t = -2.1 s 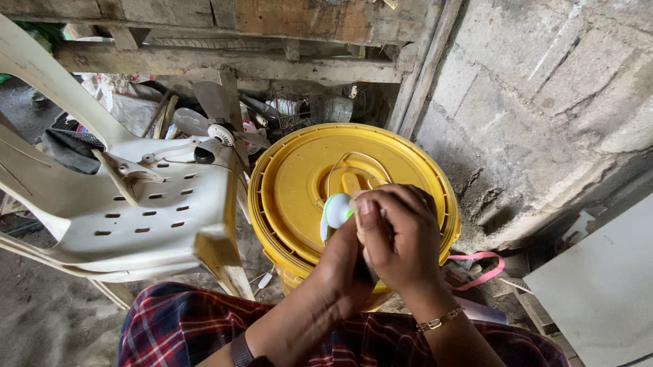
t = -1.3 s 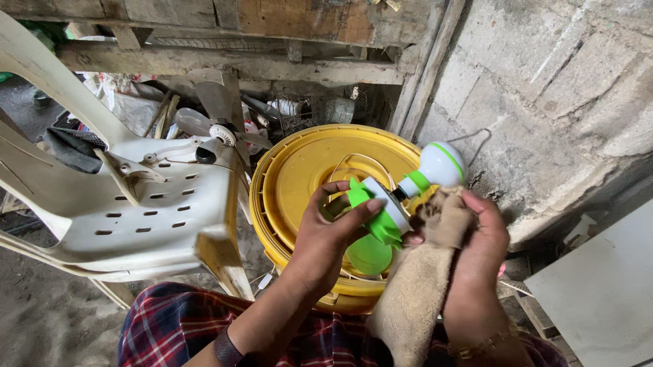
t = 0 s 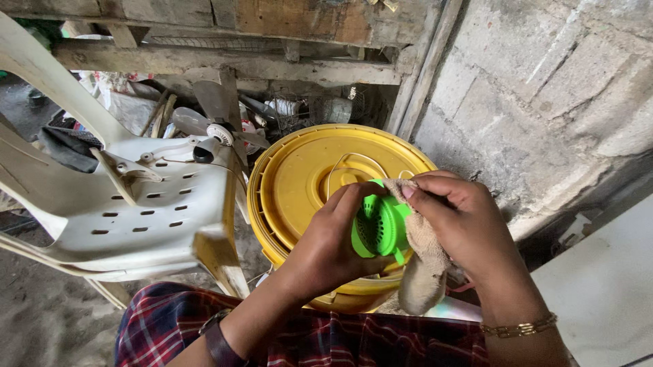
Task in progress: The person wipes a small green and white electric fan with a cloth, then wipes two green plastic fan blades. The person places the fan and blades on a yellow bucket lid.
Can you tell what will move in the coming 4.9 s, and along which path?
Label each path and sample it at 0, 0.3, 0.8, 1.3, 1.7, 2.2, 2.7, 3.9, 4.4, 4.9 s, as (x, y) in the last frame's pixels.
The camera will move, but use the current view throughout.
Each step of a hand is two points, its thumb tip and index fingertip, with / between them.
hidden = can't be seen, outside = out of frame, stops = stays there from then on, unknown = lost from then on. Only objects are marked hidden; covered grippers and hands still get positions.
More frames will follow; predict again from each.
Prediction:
small green and white electric fan: (382, 222) (378, 182) (407, 172) (396, 182) (379, 192) (373, 157) (375, 163) (390, 185) (381, 228) (386, 191)
beige cloth: (422, 255) (386, 237) (398, 247) (413, 248) (399, 254) (385, 251) (411, 243) (407, 261) (416, 277) (384, 269)
left hand: (390, 263)/(378, 188) (374, 217)/(341, 165) (374, 196)/(357, 168) (354, 186)/(375, 185) (374, 210)/(355, 184) (331, 171)/(353, 169) (320, 167)/(370, 181) (348, 183)/(371, 192) (394, 262)/(367, 203) (353, 199)/(354, 198)
right hand: (412, 193)/(400, 188) (393, 215)/(386, 202) (440, 195)/(429, 183) (410, 203)/(406, 191) (397, 190)/(399, 177) (394, 200)/(393, 187) (399, 183)/(393, 173) (407, 208)/(403, 197) (392, 195)/(394, 189) (395, 215)/(391, 197)

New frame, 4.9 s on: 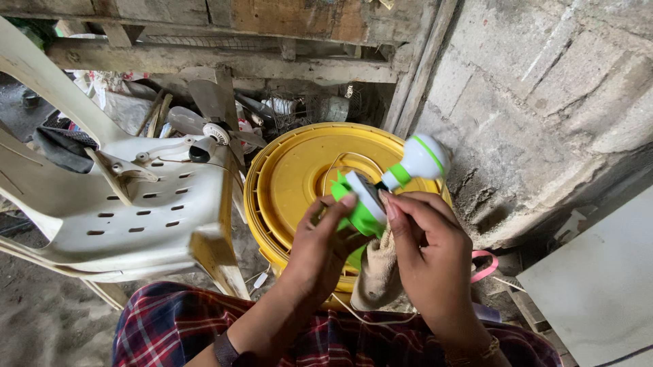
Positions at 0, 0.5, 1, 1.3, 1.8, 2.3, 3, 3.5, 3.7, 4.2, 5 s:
small green and white electric fan: (382, 189) (368, 182) (352, 176) (359, 164) (353, 126) (373, 147) (375, 174) (323, 157) (327, 160) (363, 178) (368, 179)
beige cloth: (380, 267) (395, 264) (417, 177) (392, 222) (468, 231) (433, 257) (421, 262) (434, 281) (429, 270) (379, 255) (391, 253)
left hand: (349, 197)/(350, 197) (311, 182)/(368, 202) (304, 186)/(354, 200) (303, 164)/(369, 181) (306, 141)/(385, 163) (317, 142)/(385, 165) (312, 174)/(369, 208) (271, 164)/(330, 192) (281, 164)/(337, 196) (311, 167)/(358, 199) (315, 177)/(369, 205)
right hand: (390, 212)/(386, 195) (432, 200)/(430, 194) (490, 157)/(470, 155) (404, 208)/(405, 205) (500, 162)/(498, 159) (404, 180)/(402, 156) (417, 188)/(413, 184) (425, 199)/(429, 195) (438, 193)/(438, 177) (383, 199)/(377, 190) (397, 200)/(391, 189)

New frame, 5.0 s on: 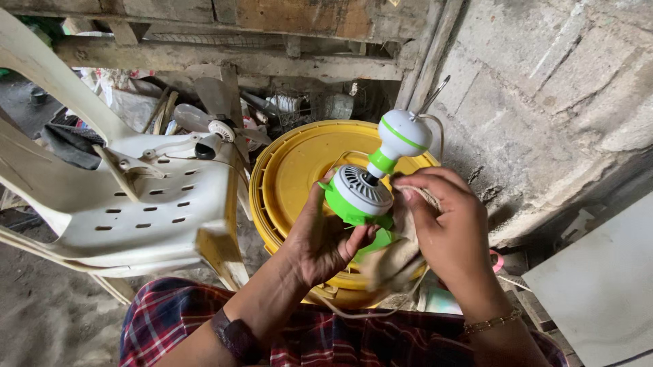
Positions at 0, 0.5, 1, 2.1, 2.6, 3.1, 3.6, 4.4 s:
small green and white electric fan: (372, 176) (368, 185) (377, 190) (365, 210) (363, 210) (348, 190) (324, 140) (322, 142)
beige cloth: (396, 250) (388, 261) (402, 257) (387, 279) (385, 282) (416, 228) (427, 252) (484, 238)
left hand: (319, 174)/(373, 203) (322, 179)/(370, 213) (353, 191)/(356, 194) (375, 231)/(344, 187) (364, 229)/(340, 200) (335, 197)/(318, 190) (315, 127)/(308, 143) (367, 275)/(370, 266)
right hand: (402, 197)/(396, 186) (400, 207)/(392, 196) (404, 195)/(398, 184) (384, 211)/(382, 202) (383, 222)/(381, 216) (477, 168)/(477, 167) (462, 205)/(465, 190) (539, 174)/(532, 168)

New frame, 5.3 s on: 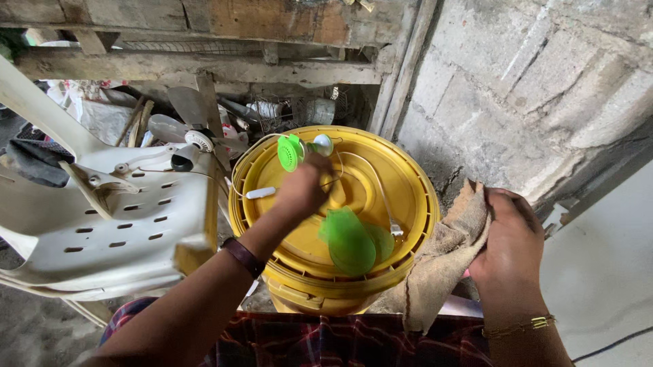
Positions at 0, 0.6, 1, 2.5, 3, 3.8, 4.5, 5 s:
beige cloth: (444, 255) (434, 263) (428, 258) (384, 291) (370, 280) (394, 199) (363, 201) (391, 252)
green plastic fan blade: (348, 242) (342, 242) (333, 193) (382, 189) (367, 181) (359, 202) (367, 207) (373, 211)
left hand: (333, 185)/(332, 171) (337, 221)/(324, 200) (319, 177)/(317, 178) (363, 222)/(373, 197) (351, 210)/(359, 181) (356, 216)/(366, 201) (367, 230)/(378, 214) (368, 237)/(372, 221)
right hand: (496, 191)/(492, 185) (479, 194)/(469, 185) (470, 187)/(460, 182) (378, 204)/(370, 182) (374, 227)/(368, 199) (437, 136)/(435, 122) (360, 199)/(381, 163) (397, 167)/(408, 191)

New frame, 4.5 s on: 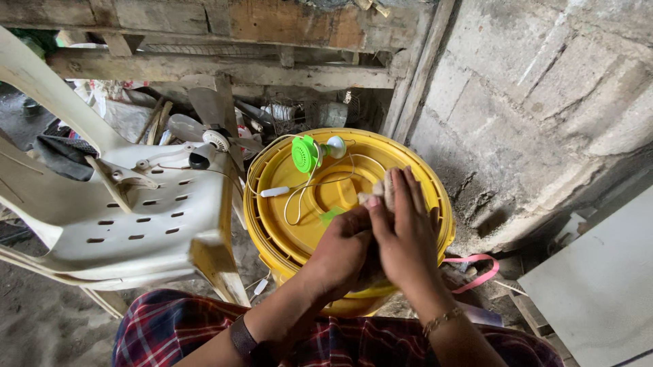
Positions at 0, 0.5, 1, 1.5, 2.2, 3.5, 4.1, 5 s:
beige cloth: (377, 199) (403, 251) (417, 245) (405, 257) (387, 272) (385, 232) (385, 217) (404, 265)
green plastic fan blade: (381, 202) (388, 206) (413, 191) (354, 199) (367, 258) (364, 222) (368, 234) (376, 247)
left hand: (380, 228)/(391, 213) (381, 235)/(385, 220) (388, 236)/(373, 266) (340, 187)/(357, 178) (343, 181)/(385, 186) (355, 188)/(387, 201) (340, 191)/(397, 195) (362, 228)/(391, 227)
right hand: (374, 196)/(396, 162) (411, 166)/(421, 191) (452, 165)/(450, 190) (435, 179)/(446, 163) (382, 189)/(385, 170) (414, 175)/(391, 180) (386, 178)/(384, 168) (399, 172)/(390, 188)

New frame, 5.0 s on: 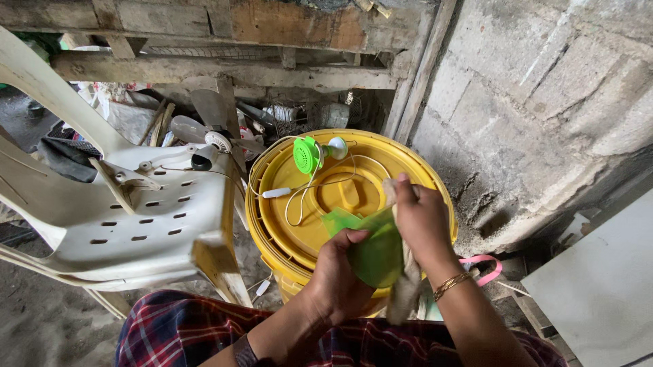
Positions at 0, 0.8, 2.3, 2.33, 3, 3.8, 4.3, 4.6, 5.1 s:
beige cloth: (405, 267) (417, 263) (422, 265) (420, 265) (414, 259) (398, 234) (420, 272) (438, 285) (483, 243)
green plastic fan blade: (377, 250) (366, 217) (377, 233) (377, 227) (349, 170) (398, 272) (412, 241) (442, 229) (400, 223)
left hand: (362, 230)/(392, 229) (345, 214)/(375, 201) (355, 215)/(389, 202) (353, 212)/(387, 200) (362, 192)/(373, 189) (405, 260)/(415, 248) (401, 267)/(404, 259) (415, 273)/(420, 237) (388, 241)/(387, 216)
right hand: (400, 175)/(391, 190) (398, 211)/(400, 193) (414, 181)/(414, 210) (418, 178)/(415, 198) (403, 207)/(395, 188) (375, 206)/(373, 198) (430, 166)/(425, 180) (452, 166)/(463, 195) (504, 149)/(499, 169)

